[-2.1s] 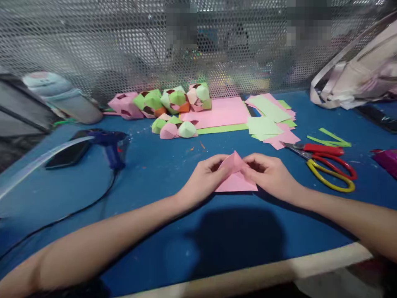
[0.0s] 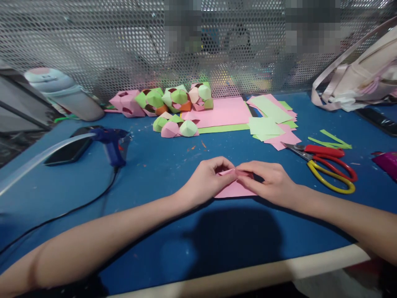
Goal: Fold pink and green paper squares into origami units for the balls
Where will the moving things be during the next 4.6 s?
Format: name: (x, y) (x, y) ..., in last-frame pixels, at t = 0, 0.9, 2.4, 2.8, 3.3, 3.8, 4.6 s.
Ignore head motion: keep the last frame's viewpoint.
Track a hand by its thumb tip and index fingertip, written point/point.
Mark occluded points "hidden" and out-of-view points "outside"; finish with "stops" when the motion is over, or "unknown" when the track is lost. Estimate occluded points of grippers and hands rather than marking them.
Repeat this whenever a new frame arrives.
folded pink paper square: (234, 185) (236, 183) (235, 189) (234, 188) (234, 177) (235, 176) (238, 177)
left hand: (240, 173)/(237, 175) (237, 173)/(239, 174) (238, 179)/(236, 184) (233, 177)/(232, 183) (228, 171)/(225, 174) (234, 170)/(229, 169) (235, 172)/(227, 172)
right hand: (243, 179)/(235, 174) (245, 174)/(239, 177) (243, 182)/(236, 181) (241, 179)/(235, 177) (247, 161)/(241, 159) (242, 169)/(240, 154) (244, 166)/(244, 168)

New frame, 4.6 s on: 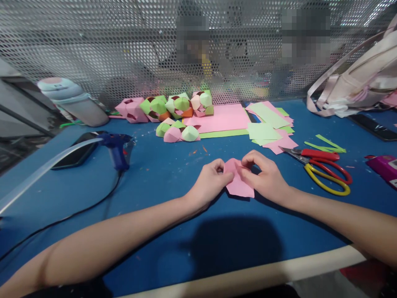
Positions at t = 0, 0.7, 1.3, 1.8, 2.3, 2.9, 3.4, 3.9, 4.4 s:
folded pink paper square: (238, 180) (237, 182) (237, 184) (239, 185) (239, 187) stops
left hand: (235, 175)/(227, 174) (236, 173)/(227, 176) (236, 175)/(226, 177) (236, 174)/(228, 180) (236, 175)/(230, 180) (237, 175)/(230, 180) (238, 176)/(231, 180) (239, 180)/(232, 182) (237, 175)/(240, 181)
right hand: (244, 169)/(244, 171) (242, 173)/(239, 172) (245, 172)/(240, 174) (250, 151)/(242, 160) (237, 173)/(236, 174) (239, 169)/(235, 173) (236, 173)/(237, 174) (237, 173)/(239, 177) (240, 172)/(240, 177)

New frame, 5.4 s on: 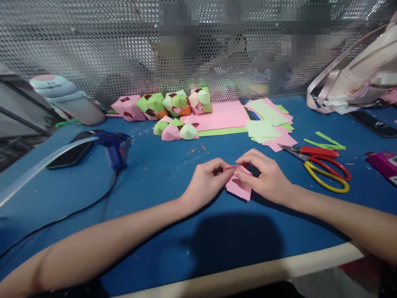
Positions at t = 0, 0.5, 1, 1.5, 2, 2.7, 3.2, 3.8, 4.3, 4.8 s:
folded pink paper square: (238, 183) (238, 176) (236, 169) (238, 173) (236, 176) (237, 174) (233, 177) stops
left hand: (234, 171)/(232, 175) (232, 167)/(227, 172) (233, 166)/(228, 163) (235, 170)/(228, 172) (234, 171)/(227, 173) (236, 174)/(228, 173) (236, 174)/(230, 174) (235, 174)/(230, 173) (235, 172)/(235, 171) (234, 166)/(236, 169)
right hand: (238, 173)/(237, 170) (241, 166)/(237, 167) (245, 163)/(239, 166) (246, 163)/(242, 152) (243, 164)/(247, 168) (251, 149)/(241, 161) (234, 174)/(232, 170) (235, 170)/(234, 173) (238, 168)/(239, 172) (240, 167)/(241, 173)

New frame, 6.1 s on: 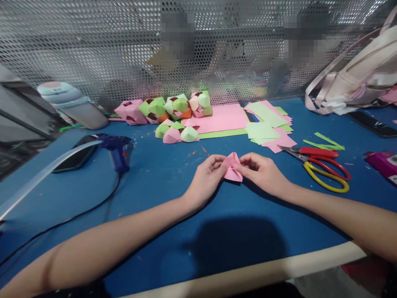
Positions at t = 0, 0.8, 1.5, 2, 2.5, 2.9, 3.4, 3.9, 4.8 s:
folded pink paper square: (233, 168) (230, 169) (230, 174) (230, 172) (225, 167) (220, 159) (220, 160) (221, 162) (221, 164)
left hand: (231, 163)/(230, 162) (229, 169)/(231, 164) (234, 166)/(235, 171) (234, 168)/(232, 168) (225, 164)/(228, 161) (217, 149)/(226, 149) (217, 151)/(226, 155) (219, 152)/(227, 157) (218, 152)/(222, 157)
right hand: (237, 169)/(237, 167) (236, 173)/(235, 161) (239, 167)/(234, 168) (236, 170)/(239, 172) (229, 162)/(229, 165) (224, 154)/(226, 156) (226, 151)/(224, 158) (225, 153)/(222, 159) (224, 154)/(225, 162)

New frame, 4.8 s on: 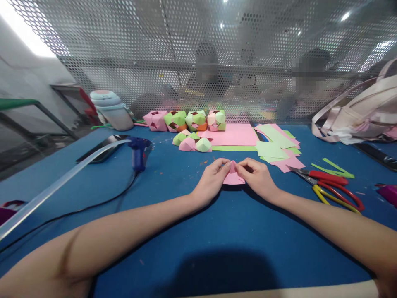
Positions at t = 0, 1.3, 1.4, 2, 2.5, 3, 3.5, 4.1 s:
left hand: (233, 163)/(235, 169) (236, 166)/(233, 170) (236, 167)/(232, 171) (238, 171)/(231, 174) (235, 167)/(236, 173) (234, 166)/(234, 174) (237, 167)/(235, 174) (239, 171)/(236, 172)

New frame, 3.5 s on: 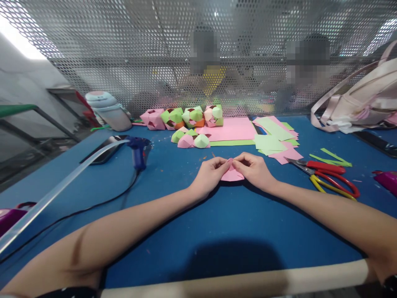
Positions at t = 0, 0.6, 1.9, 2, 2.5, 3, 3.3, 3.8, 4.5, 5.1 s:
folded pink paper square: (231, 171) (232, 173) (231, 171) (232, 172) (228, 172) (230, 174) (227, 167) (230, 163) (230, 164) (226, 166)
left hand: (234, 161)/(233, 168) (235, 165)/(233, 166) (229, 161)/(230, 168) (231, 163)/(232, 166) (233, 167)/(236, 159) (229, 172)/(238, 159) (224, 167)/(230, 154) (232, 164)/(231, 156) (229, 161)/(229, 155) (224, 166)/(229, 163)
right hand: (235, 163)/(232, 165) (234, 163)/(233, 166) (235, 162)/(233, 165) (235, 162)/(233, 165) (232, 166)/(227, 164) (231, 168)/(226, 163) (235, 162)/(232, 160) (236, 161)/(237, 166) (232, 160)/(236, 161) (235, 162)/(229, 157)

